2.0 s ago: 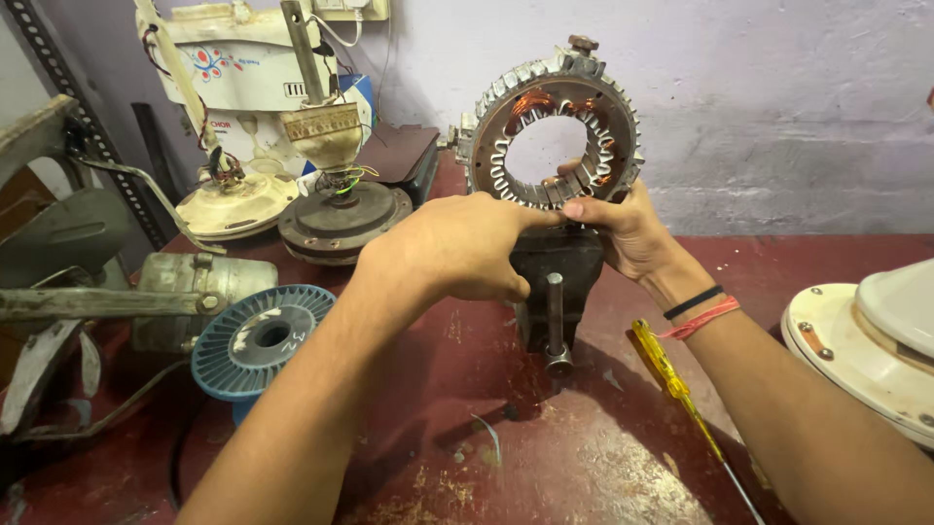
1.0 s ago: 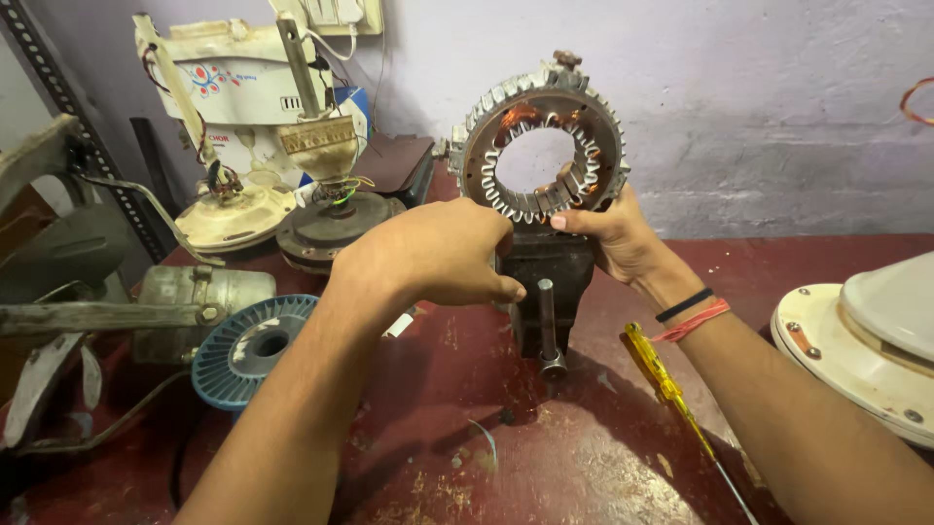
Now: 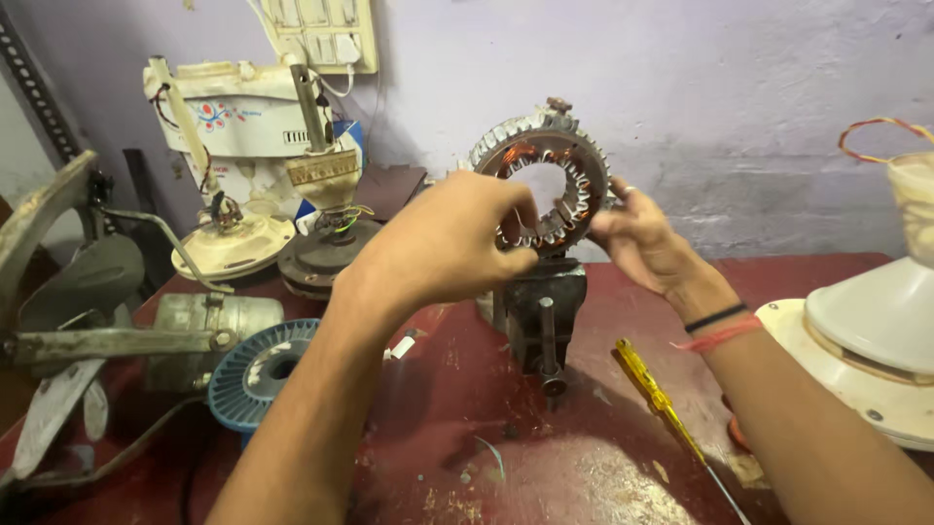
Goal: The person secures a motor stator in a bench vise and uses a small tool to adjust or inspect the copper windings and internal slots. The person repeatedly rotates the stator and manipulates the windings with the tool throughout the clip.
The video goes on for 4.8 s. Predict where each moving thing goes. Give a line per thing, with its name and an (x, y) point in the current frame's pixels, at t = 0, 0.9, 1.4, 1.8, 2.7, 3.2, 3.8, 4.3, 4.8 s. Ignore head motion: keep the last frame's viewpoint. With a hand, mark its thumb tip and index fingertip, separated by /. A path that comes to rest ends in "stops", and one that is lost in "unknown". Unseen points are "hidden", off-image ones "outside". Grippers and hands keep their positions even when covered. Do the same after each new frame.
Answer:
left hand: (529, 251)/(526, 223) (587, 295)/(583, 265) (583, 334)/(601, 269) (578, 333)/(596, 278) (582, 330)/(597, 271) (530, 254)/(542, 225) (544, 282)/(583, 242) (537, 272)/(567, 234) (531, 270)/(551, 232)
right hand: (599, 216)/(586, 180) (600, 305)/(595, 314) (614, 320)/(625, 329) (618, 339)/(629, 341) (639, 302)/(637, 293) (624, 295)/(627, 285) (616, 311)/(617, 309) (640, 312)/(647, 324) (642, 316)/(660, 336)

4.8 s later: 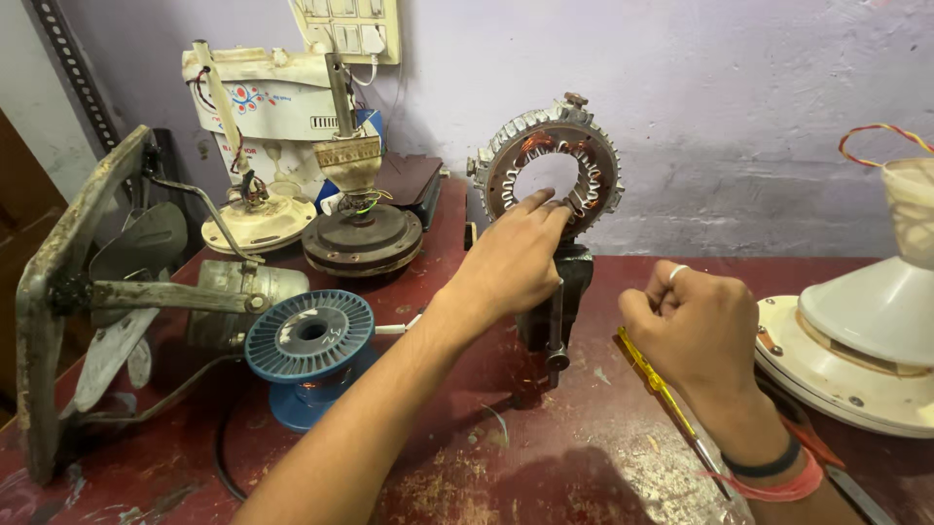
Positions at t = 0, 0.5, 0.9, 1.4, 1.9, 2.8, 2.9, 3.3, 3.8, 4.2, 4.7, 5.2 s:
left hand: (540, 248)/(560, 215) (545, 255)/(557, 199) (533, 227)/(556, 193) (547, 245)/(542, 247) (568, 258)/(559, 257) (555, 270)/(548, 257) (554, 272)/(551, 252) (554, 275)/(552, 248) (552, 276)/(550, 253) (554, 276)/(554, 249) (555, 274)/(553, 244) (569, 247)/(549, 252)
right hand: (639, 292)/(654, 310) (638, 180)/(623, 150) (589, 200)/(570, 165) (569, 223)/(570, 182) (570, 230)/(564, 195) (570, 231)/(563, 193) (571, 230)/(561, 193) (569, 225)/(564, 190) (569, 221)/(566, 178) (570, 227)/(564, 196) (565, 218)/(562, 190) (563, 216)/(562, 172)

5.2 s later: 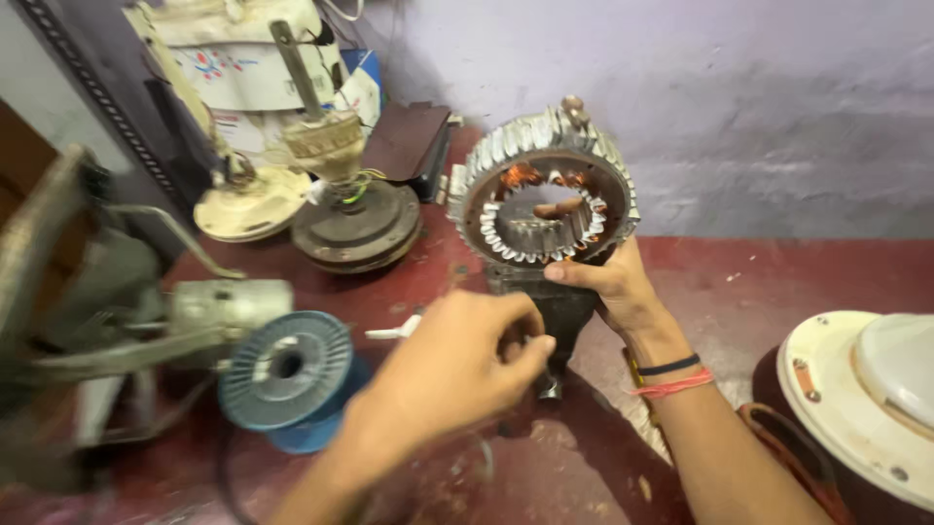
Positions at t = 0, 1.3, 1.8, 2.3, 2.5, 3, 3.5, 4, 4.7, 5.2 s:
motor stator with copper windings: (546, 197) (546, 218) (549, 220) (558, 220) (552, 221) (544, 230) (546, 223) stops
blue spool of copper wire: (295, 381) (295, 381) (295, 381) (295, 381) (295, 381) (295, 381) (295, 381) (289, 408) (439, 429) (447, 350)
left hand: (545, 347)/(525, 341) (473, 368)/(471, 377) (479, 371)/(479, 372) (475, 370)/(476, 369) (477, 374)/(477, 375) (473, 379)/(471, 382) (461, 384)/(461, 386) (347, 435)/(305, 378) (375, 372)/(402, 319) (345, 341)/(398, 339)
right hand: (554, 269)/(560, 203) (572, 294)/(570, 232) (565, 302)/(565, 245) (581, 301)/(578, 239) (577, 298)/(573, 236) (572, 302)/(574, 243) (592, 315)/(613, 251) (625, 481)/(630, 472) (580, 428)/(496, 374) (445, 478)/(483, 390)

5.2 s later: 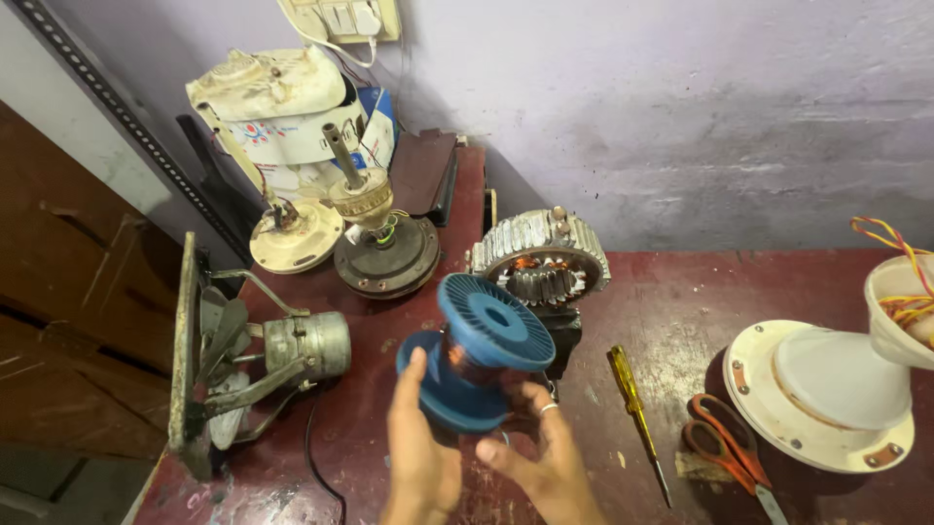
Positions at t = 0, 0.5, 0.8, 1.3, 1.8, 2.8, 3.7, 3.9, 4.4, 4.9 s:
blue spool of copper wire: (476, 353) (461, 366) (421, 425) (362, 417) (342, 440) (367, 445) stops
left hand: (412, 361)/(443, 351) (426, 385)/(406, 352) (360, 394)/(381, 377) (337, 409)/(313, 388) (330, 433)/(299, 395) (537, 343)/(541, 315) (564, 360)/(580, 314) (564, 363)/(578, 317) (548, 352)/(558, 313) (548, 352)/(560, 308)
right hand: (482, 441)/(503, 382) (547, 423)/(534, 431) (667, 403)/(643, 405) (761, 415)/(764, 409) (756, 495)/(751, 493) (585, 313)/(604, 299) (595, 336)/(598, 331) (595, 366)/(593, 354) (579, 313)/(583, 306) (569, 297)/(572, 291)

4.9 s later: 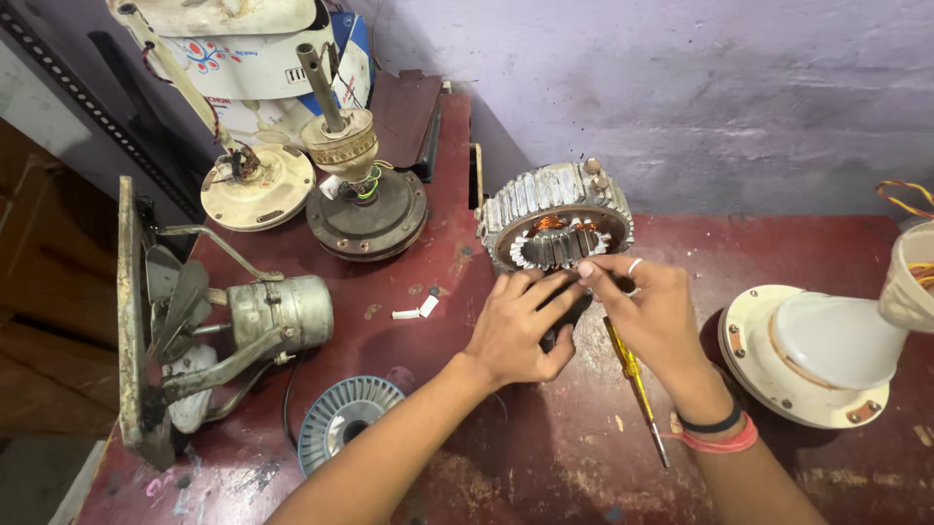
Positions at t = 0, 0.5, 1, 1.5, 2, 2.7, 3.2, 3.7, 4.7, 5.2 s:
left hand: (564, 330)/(581, 283) (566, 315)/(568, 269) (561, 311)/(565, 271) (566, 314)/(576, 275) (564, 319)/(575, 275) (562, 315)/(573, 277) (551, 284)/(548, 276) (551, 275)/(549, 257) (559, 289)/(559, 240) (560, 284)/(570, 234)
right hand: (588, 271)/(590, 263) (622, 285)/(627, 278) (608, 283)/(617, 287) (616, 278)/(624, 275) (603, 270)/(595, 194) (575, 266)/(582, 218) (577, 272)/(580, 221) stops

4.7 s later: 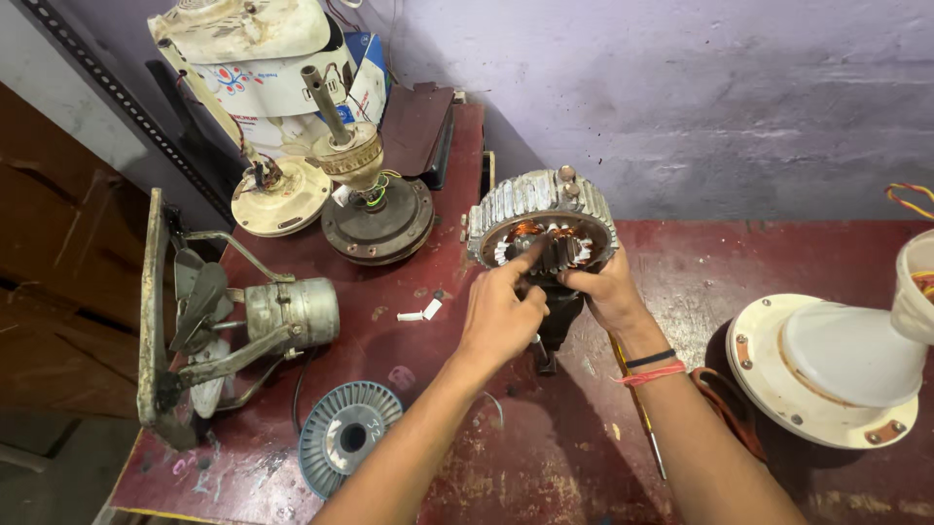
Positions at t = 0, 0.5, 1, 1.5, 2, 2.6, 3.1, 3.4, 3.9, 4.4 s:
left hand: (534, 291)/(539, 244) (536, 286)/(548, 238) (553, 279)/(544, 234) (534, 313)/(535, 264) (555, 299)/(533, 240) (550, 290)/(531, 233) (549, 292)/(530, 232) (549, 290)/(533, 231) (571, 308)/(566, 292) (541, 343)/(549, 319)
right hand: (564, 274)/(563, 230) (559, 274)/(561, 228) (564, 275)/(561, 227) (567, 275)/(564, 226) (554, 275)/(560, 231) (575, 283)/(561, 225) (587, 272)/(560, 212) (591, 268)/(560, 207) (590, 274)/(563, 221) (592, 272)/(566, 226)

